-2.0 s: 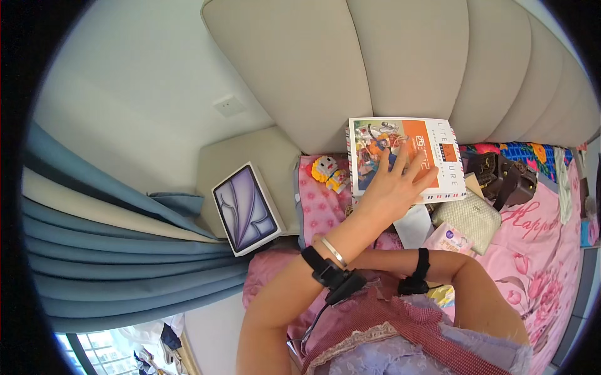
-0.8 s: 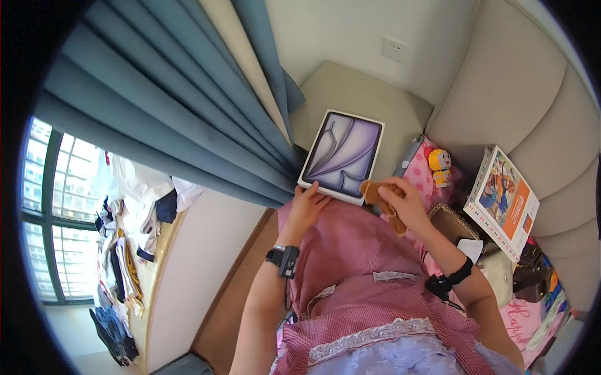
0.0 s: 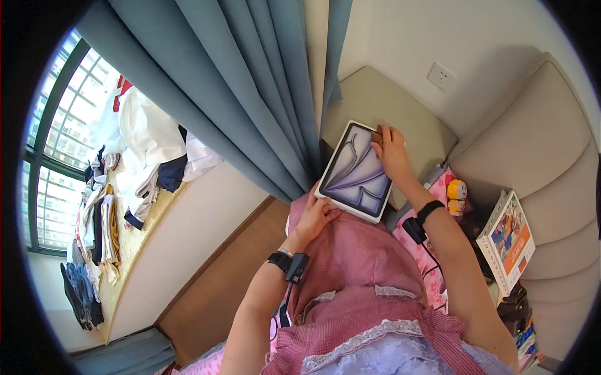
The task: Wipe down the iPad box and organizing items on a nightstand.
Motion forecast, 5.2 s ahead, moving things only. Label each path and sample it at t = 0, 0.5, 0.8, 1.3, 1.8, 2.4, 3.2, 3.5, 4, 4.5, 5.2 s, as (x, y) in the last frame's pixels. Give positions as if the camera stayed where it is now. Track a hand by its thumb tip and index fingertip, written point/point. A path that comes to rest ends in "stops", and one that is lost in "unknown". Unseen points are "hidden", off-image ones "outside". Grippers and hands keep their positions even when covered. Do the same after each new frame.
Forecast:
white and purple iPad box: (359, 172) (358, 173) (361, 170) (366, 175) (366, 178) (367, 181) (364, 189) (364, 193) (363, 197) (362, 190) (358, 190)
brown cleaning cloth: (379, 138) (335, 131) (315, 176) (318, 205) (355, 218) (388, 131) (371, 202) (358, 175) (349, 184) (320, 206) (344, 140)
left hand: (328, 199)/(323, 182) (329, 202)/(323, 181) (311, 191)/(328, 185) (292, 189)/(326, 186) (326, 202)/(325, 185) (322, 200)/(328, 190) (323, 191)/(340, 190) (331, 192)/(347, 196) (327, 192)/(344, 196) (308, 194)/(336, 190) (328, 205)/(328, 192)
right hand: (373, 143)/(381, 125) (332, 137)/(334, 126) (318, 185)/(313, 173) (326, 215)/(316, 200) (365, 224)/(356, 211) (388, 133)/(391, 126) (376, 211)/(375, 192) (366, 178)/(360, 166) (359, 193)/(351, 175) (330, 214)/(319, 203) (347, 142)/(345, 130)

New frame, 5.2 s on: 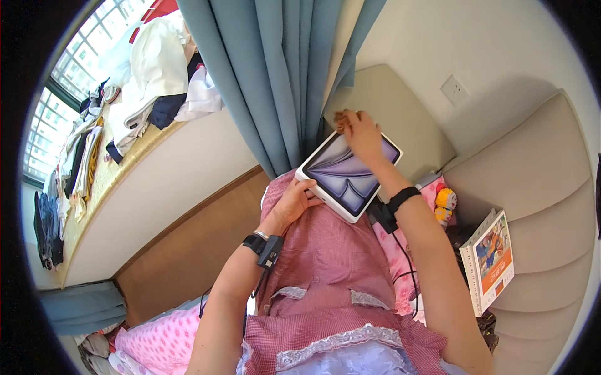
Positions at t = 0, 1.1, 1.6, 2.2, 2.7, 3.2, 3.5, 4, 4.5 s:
white and purple iPad box: (348, 172) (310, 208) (309, 198) (301, 204) (313, 194) (299, 196) (307, 191) (317, 188) (317, 186)
brown cleaning cloth: (345, 123) (358, 156) (238, 223) (335, 156) (251, 211) (334, 142) (331, 152) (360, 147) (356, 173)
left hand: (314, 182)/(316, 171) (277, 246)/(277, 210) (274, 242)/(266, 219) (275, 242)/(275, 208) (270, 244)/(266, 212) (274, 236)/(269, 197) (320, 212)/(311, 163) (327, 197)/(314, 163) (324, 196)/(312, 163)
right hand: (347, 125)/(348, 114) (366, 158)/(370, 146) (239, 246)/(234, 236) (335, 168)/(335, 160) (264, 227)/(261, 214) (340, 145)/(342, 139) (334, 155)/(340, 149) (369, 138)/(359, 133) (360, 160)/(353, 157)

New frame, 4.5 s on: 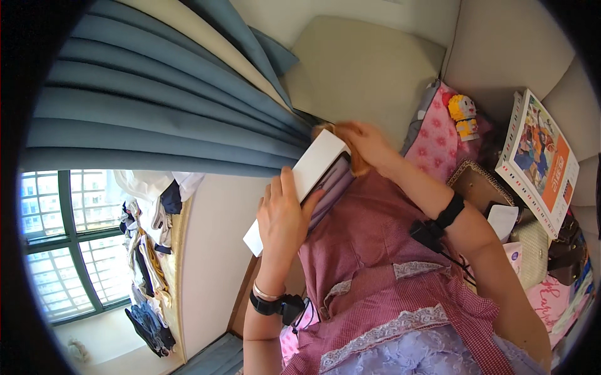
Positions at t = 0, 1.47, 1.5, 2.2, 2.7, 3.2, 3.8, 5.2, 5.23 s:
white and purple iPad box: (305, 187) (339, 167) (341, 168) (290, 214) (280, 224) (281, 221) (319, 210) (297, 224) (295, 224)
brown cleaning cloth: (346, 143) (239, 212) (238, 214) (300, 183) (324, 177) (301, 169) (250, 236) (348, 170) (349, 169)
left hand: (318, 192)/(288, 171) (302, 215)/(280, 191) (300, 218)/(277, 194) (283, 236)/(254, 221) (273, 249)/(250, 229) (285, 250)/(250, 219) (283, 238)/(258, 221) (282, 253)/(254, 246) (280, 253)/(253, 245)
right hand: (339, 131)/(335, 130) (252, 233)/(232, 214) (251, 234)/(233, 215) (318, 185)/(304, 169) (333, 175)/(323, 160) (319, 177)/(312, 158) (272, 247)/(250, 226) (347, 163)/(346, 155) (348, 160)/(348, 153)

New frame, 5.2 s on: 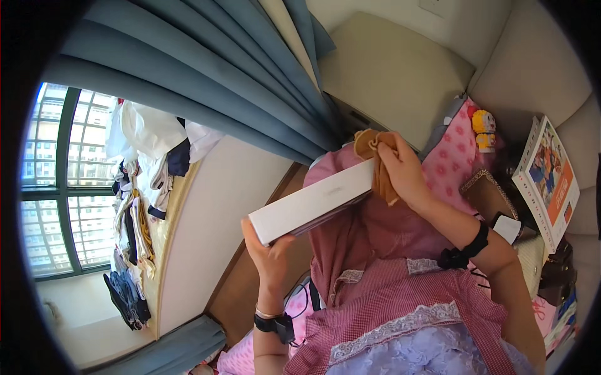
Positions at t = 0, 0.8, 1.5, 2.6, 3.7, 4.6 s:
white and purple iPad box: (316, 202) (329, 186) (346, 206) (359, 211) (356, 217) (359, 212)
brown cleaning cloth: (377, 157) (398, 159) (385, 172) (293, 232) (333, 192) (361, 238)
left hand: (292, 231)/(265, 219) (281, 217)/(279, 205) (294, 220)/(288, 194) (273, 222)/(301, 215) (296, 221)/(303, 213) (297, 222)/(306, 217)
right hand: (379, 147)/(378, 141) (400, 141)/(391, 133) (386, 164)/(383, 155) (301, 233)/(292, 230) (344, 209)/(330, 200) (380, 250)/(362, 244)

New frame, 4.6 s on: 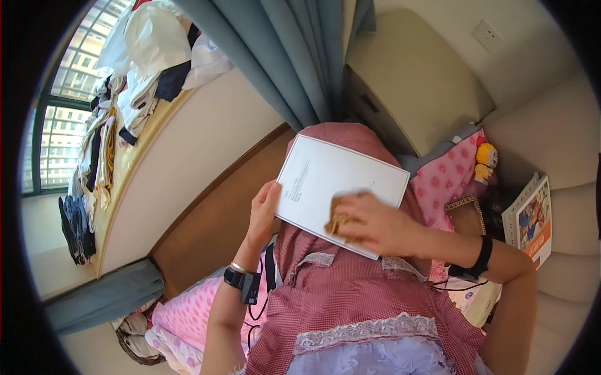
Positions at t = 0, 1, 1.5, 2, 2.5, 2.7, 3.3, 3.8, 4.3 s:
white and purple iPad box: (341, 194) (347, 193) (344, 191) (338, 195) (311, 180) (289, 181) (337, 155) (340, 171) (345, 174)
brown cleaning cloth: (342, 220) (276, 189) (328, 230) (401, 137) (432, 106) stops
left hand: (274, 185)/(284, 182) (251, 184)/(291, 181) (282, 187)/(287, 183) (279, 186)/(286, 184) (237, 172)/(247, 171) (213, 143)/(222, 142) (307, 96)/(296, 88) (307, 176)/(308, 167) (308, 178)/(313, 178)
right hand: (356, 239)/(342, 227) (280, 212)/(270, 203) (350, 259)/(333, 255) (415, 150)/(401, 143) (381, 144)/(381, 104) (339, 231)/(326, 165) (375, 213)/(367, 160) (401, 208)/(388, 174) (375, 172)/(376, 172)

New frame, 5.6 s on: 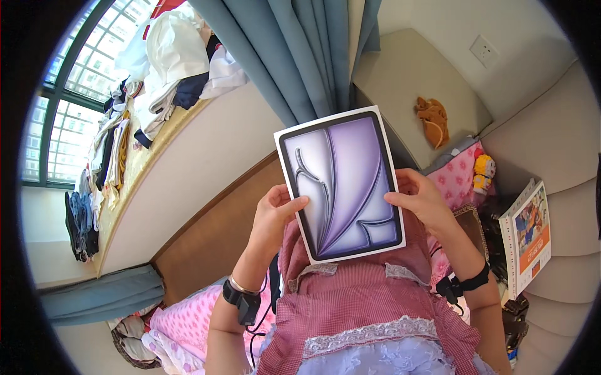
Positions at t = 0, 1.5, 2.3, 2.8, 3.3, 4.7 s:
white and purple iPad box: (342, 186) (326, 196) (335, 203) stops
left hand: (305, 198)/(300, 187) (285, 223)/(285, 202) (293, 236)/(286, 209) (298, 233)/(290, 205) (303, 228)/(295, 202) (299, 214)/(299, 193)
right hand: (386, 196)/(387, 177) (371, 217)/(375, 187) (379, 234)/(389, 196) (380, 221)/(394, 181) (380, 227)/(394, 190) (384, 221)/(396, 172)

